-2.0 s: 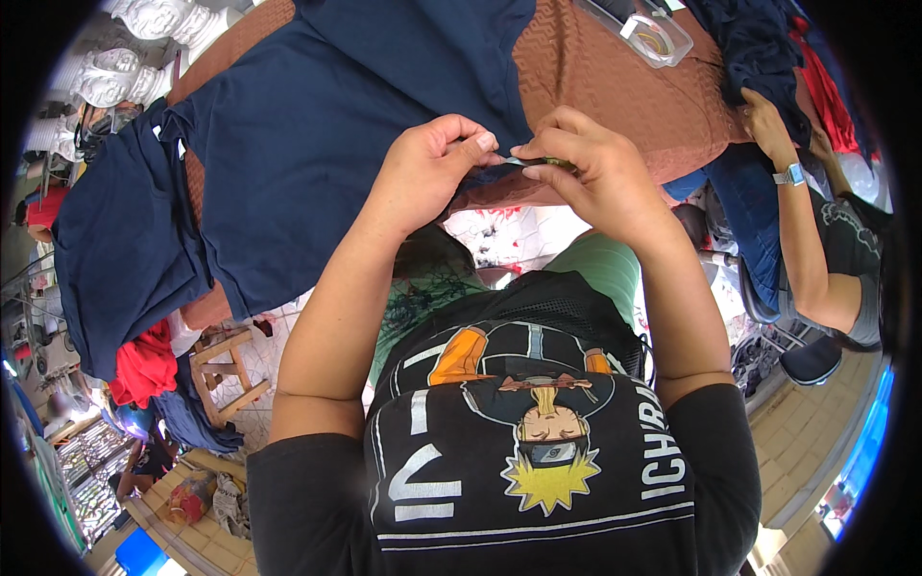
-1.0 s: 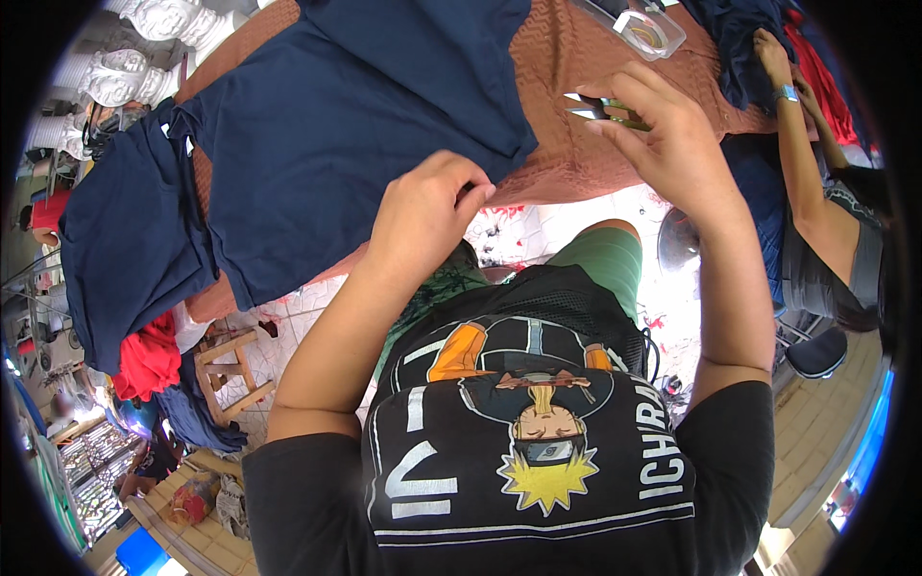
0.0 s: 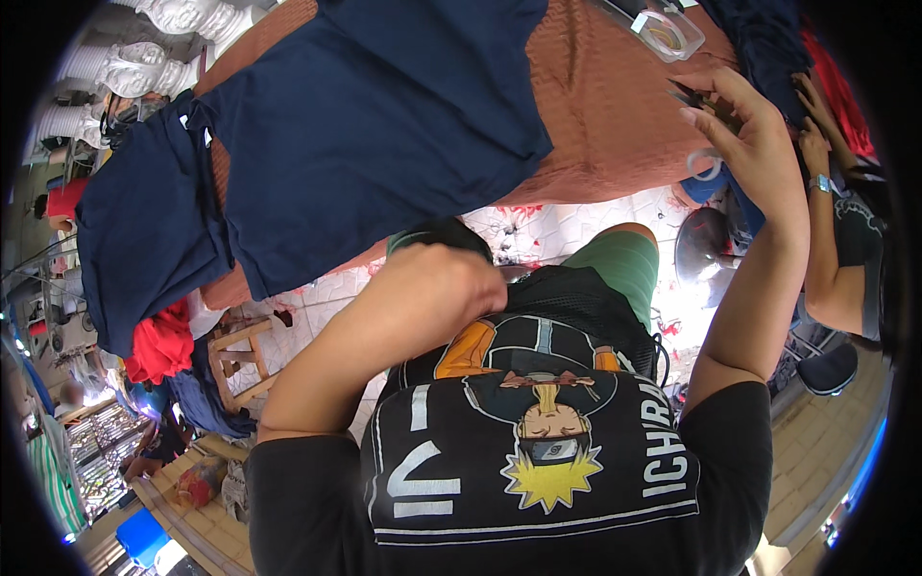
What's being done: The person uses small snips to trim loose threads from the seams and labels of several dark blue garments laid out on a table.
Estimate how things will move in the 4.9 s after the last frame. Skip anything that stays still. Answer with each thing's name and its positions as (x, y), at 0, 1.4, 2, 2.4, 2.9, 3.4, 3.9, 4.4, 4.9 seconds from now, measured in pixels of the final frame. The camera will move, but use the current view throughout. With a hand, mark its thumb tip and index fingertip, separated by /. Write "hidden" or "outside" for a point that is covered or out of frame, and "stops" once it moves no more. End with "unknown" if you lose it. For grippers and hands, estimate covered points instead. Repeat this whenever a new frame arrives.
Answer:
small green-handled thread snips: (700, 99) (560, 141) (543, 103) (551, 88) (573, 104) (575, 143) (596, 147) (629, 55) outside
dark blue T-shirt with colorful logo: (377, 127) (378, 87) (377, 47) (419, 4) (353, 88) (359, 88) (357, 89) (371, 95) (379, 50)
left hand: (482, 310)/(491, 300) (511, 138)/(524, 119) (494, 88)/(493, 79) (454, 78)/(449, 69) (513, 138)/(503, 108) (513, 147)/(510, 116) (511, 156)/(514, 125) (537, 51)/(519, 20) outside
right hand: (688, 113)/(685, 83) (536, 158)/(531, 131) (504, 110)/(515, 86) (515, 79)/(516, 69) (534, 114)/(530, 100) (539, 142)/(544, 126) (548, 147)/(555, 125) (744, 517)/(690, 524) outside

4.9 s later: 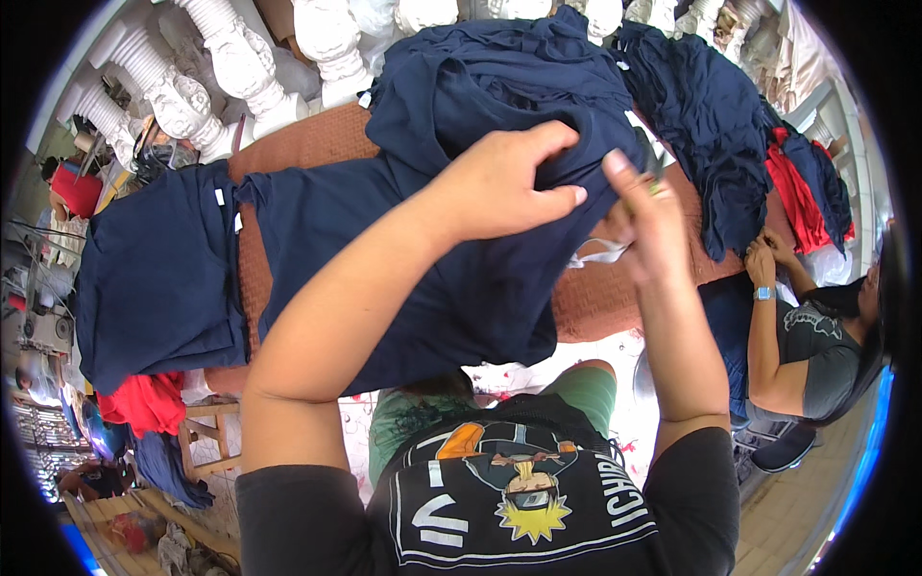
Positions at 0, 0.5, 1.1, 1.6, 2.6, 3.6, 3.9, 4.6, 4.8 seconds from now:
small green-handled thread snips: (653, 181) (741, 151) (598, 276) (527, 280) (563, 274) (544, 304) (539, 303) (542, 292) (540, 293)
dark blue T-shirt with colorful logo: (454, 245) (435, 204) (433, 249) (436, 246) (426, 256) (441, 263) stops
left hand: (575, 195)/(569, 156) (377, 149)/(300, 88) (483, 294)/(489, 282) (484, 271)/(487, 266) (376, 293)/(362, 281) (494, 310)/(491, 289) (490, 296)/(488, 293) (501, 318)/(501, 297) (506, 314)/(502, 301)
right hand: (616, 145)/(618, 183) (746, 101)/(728, 108) (576, 279)/(574, 267) (516, 286)/(522, 270) (539, 271)/(546, 261) (526, 305)/(519, 296) (521, 306)/(515, 295) (519, 301)/(514, 302) (514, 301)/(515, 294)

